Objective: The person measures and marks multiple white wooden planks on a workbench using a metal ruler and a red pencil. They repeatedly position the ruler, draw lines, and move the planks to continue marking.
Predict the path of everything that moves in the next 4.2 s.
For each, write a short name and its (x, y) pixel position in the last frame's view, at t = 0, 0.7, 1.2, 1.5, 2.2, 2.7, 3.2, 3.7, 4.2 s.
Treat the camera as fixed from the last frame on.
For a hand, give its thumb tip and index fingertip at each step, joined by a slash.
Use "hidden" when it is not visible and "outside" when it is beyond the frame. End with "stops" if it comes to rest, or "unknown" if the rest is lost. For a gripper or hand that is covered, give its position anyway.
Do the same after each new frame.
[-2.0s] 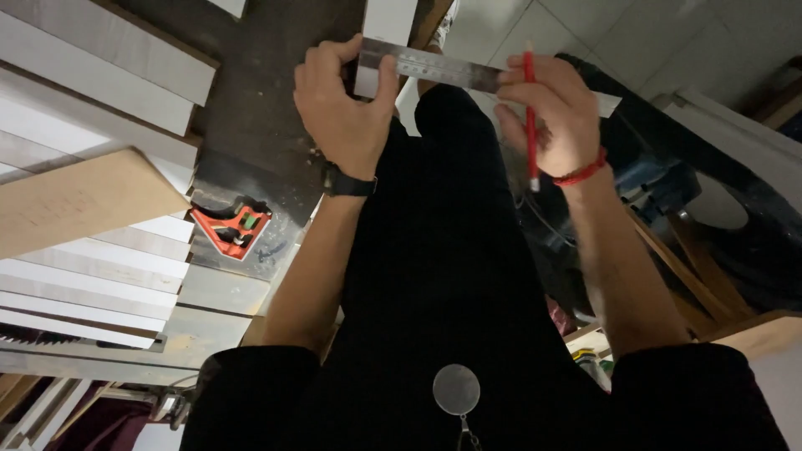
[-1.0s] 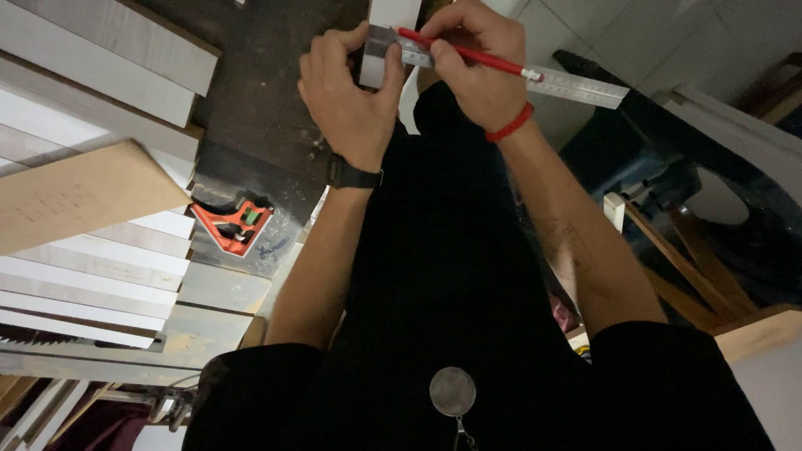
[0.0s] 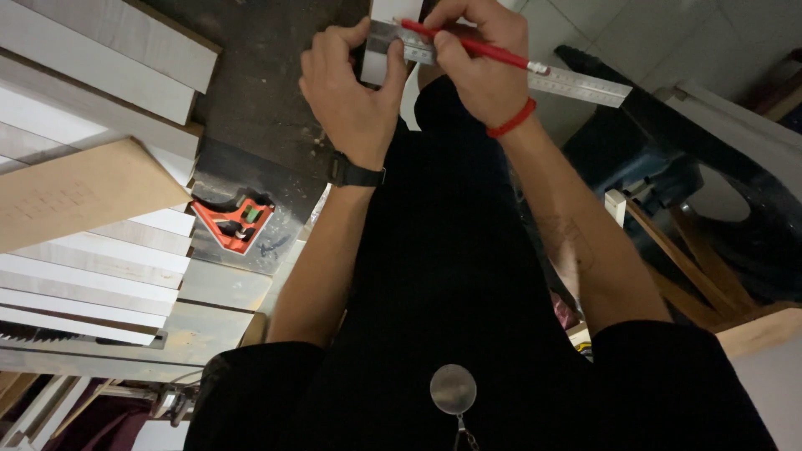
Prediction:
metal ruler: (499, 68) (519, 45) (518, 41) (518, 44) (519, 45) (444, 52) (481, 65) (486, 64) (485, 58)
red pencil: (471, 45) (472, 55) (466, 54) (468, 57) (468, 55) outside outside outside outside
white wooden plank: (396, 9) (395, 9) (394, 13) (395, 17) (395, 18) (387, 15) (388, 16) (387, 23) outside
left hand: (398, 44)/(370, 35) (394, 54)/(376, 29) stops
right hand: (438, 31)/(428, 25) (420, 30)/(419, 25) (414, 32)/(415, 27) (413, 37)/(414, 33) (414, 38)/(415, 34) (403, 5)/(407, 8) (414, 10)/(412, 17) (411, 4)/(411, 14) outside

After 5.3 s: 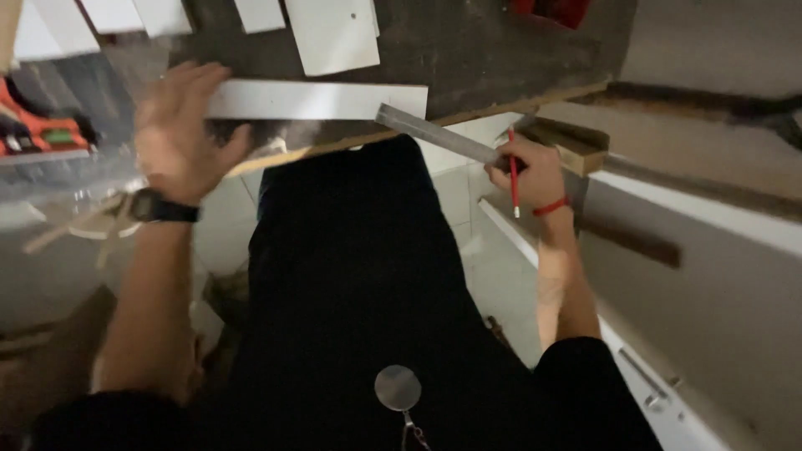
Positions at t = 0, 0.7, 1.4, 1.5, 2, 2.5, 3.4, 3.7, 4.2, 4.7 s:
metal ruler: (461, 145) (462, 119) (426, 152) (424, 152) (424, 151) (427, 150) (426, 149) (425, 148) (432, 145) (421, 119)
red pencil: (514, 170) (522, 142) (439, 216) (435, 215) (435, 213) (440, 208) (436, 210) (437, 209) (457, 180) (444, 139)
white wooden plank: (313, 100) (300, 107) (315, 123) (312, 122) (318, 122) (321, 115) stops
left hand: (241, 122)/(225, 74) (385, 116)/(374, 74) (419, 103)/(416, 76) (419, 102)/(412, 76) (422, 101)/(414, 76) (424, 101)/(415, 73) (423, 102)/(415, 74) (423, 101)/(413, 76) stops
right hand: (492, 167)/(495, 157) (498, 137)/(502, 128) (421, 198)/(431, 195) (419, 196)/(428, 194) (418, 198)/(428, 191) (427, 192)/(430, 188) (427, 190)/(425, 186) (427, 190)/(425, 186) (451, 150)/(449, 133) (433, 110)/(435, 102)

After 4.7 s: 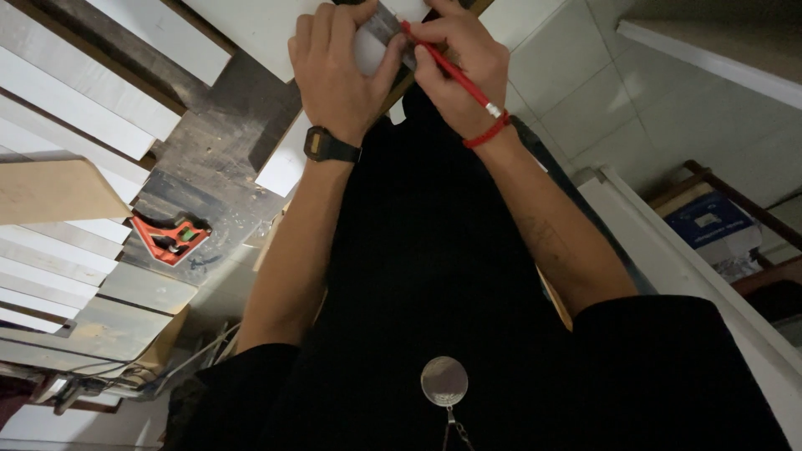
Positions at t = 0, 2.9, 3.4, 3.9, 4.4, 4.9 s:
metal ruler: (415, 55) (447, 100) (441, 96) outside outside outside
red pencil: (451, 70) hidden (509, 111) (584, 44) outside outside
white wooden plank: (298, 138) (294, 145) (297, 143) (339, 80) (334, 97) (332, 104)
left hand: (401, 32)/(370, 15) (390, 36)/(360, 25) (392, 33)/(364, 13) (374, 58)/(334, 26) (364, 119)/(305, 87) (369, 113)/(303, 88)

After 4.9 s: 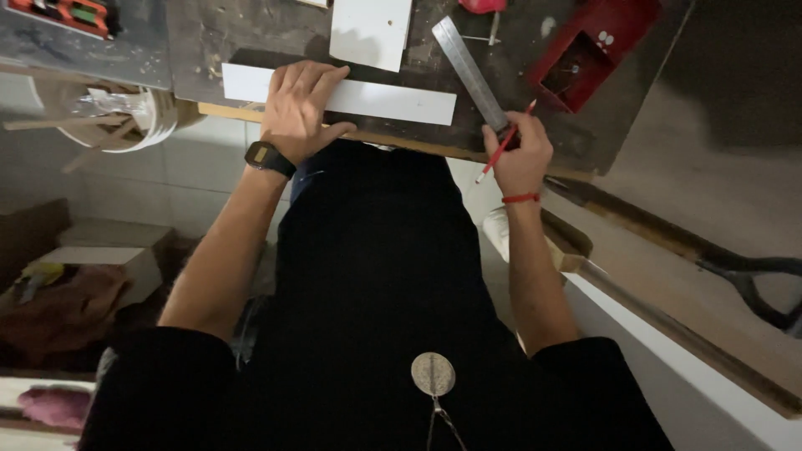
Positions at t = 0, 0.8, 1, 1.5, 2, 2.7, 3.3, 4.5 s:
red pencil: (505, 143) (465, 115) (462, 110) (462, 113) (462, 111) (464, 114) (459, 112) (446, 122)
right hand: (487, 128)/(502, 120) (434, 103)/(425, 102) (430, 100)/(425, 106) (428, 102)/(425, 111) (429, 103)/(426, 110) (430, 99)/(426, 108) (426, 100)/(424, 109) (417, 126)/(430, 91)

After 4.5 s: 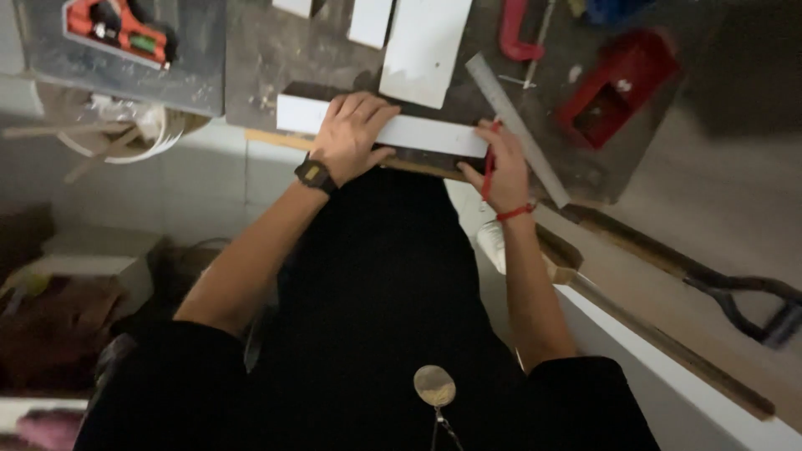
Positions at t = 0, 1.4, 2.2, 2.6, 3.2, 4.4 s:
red pencil: (490, 160) (487, 149) (494, 161) (365, 57) outside (537, 192)
white wooden plank: (388, 128) outside outside stops
pale wood-grain plank: (293, 6) (293, 6) outside outside outside (401, 134)
left hand: (389, 152)/(397, 111) (330, 134)/(318, 33) (325, 37)/outside (302, 46)/outside (272, 113)/(250, 58) (325, 138)/(311, 82)
right hand: (461, 162)/(478, 133) (461, 129)/(466, 112) (470, 144)/(474, 126) (336, 40)/(334, 9) outside (530, 172)/(539, 174)

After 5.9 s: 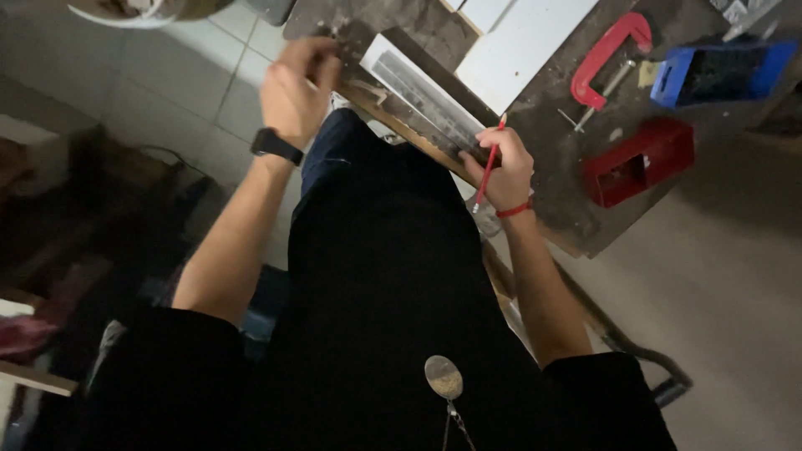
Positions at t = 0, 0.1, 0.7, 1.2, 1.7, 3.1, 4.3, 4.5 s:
metal ruler: (449, 115) (442, 110) (436, 107) (436, 110) (436, 113) (465, 144) (463, 141) (459, 135)
red pencil: (490, 163) (485, 159) (473, 158) (472, 159) (468, 160) (442, 88) (430, 87) (434, 89)
pale wood-grain plank: (441, 96) (441, 96) (439, 93) (440, 96) (441, 100) (472, 129) (469, 123) (464, 119)
left hand: (325, 57)/(330, 44) (348, 70)/(343, 53) (376, 63)/(361, 50) (368, 61)/(361, 52) (372, 64)/(357, 53) stops
right hand: (462, 153)/(483, 147) (458, 147)/(479, 143) (453, 140)/(466, 136) (454, 140)/(463, 138) (454, 140)/(460, 139) (421, 64)/(410, 65) (408, 62)/(407, 60) (409, 63)/(405, 67)

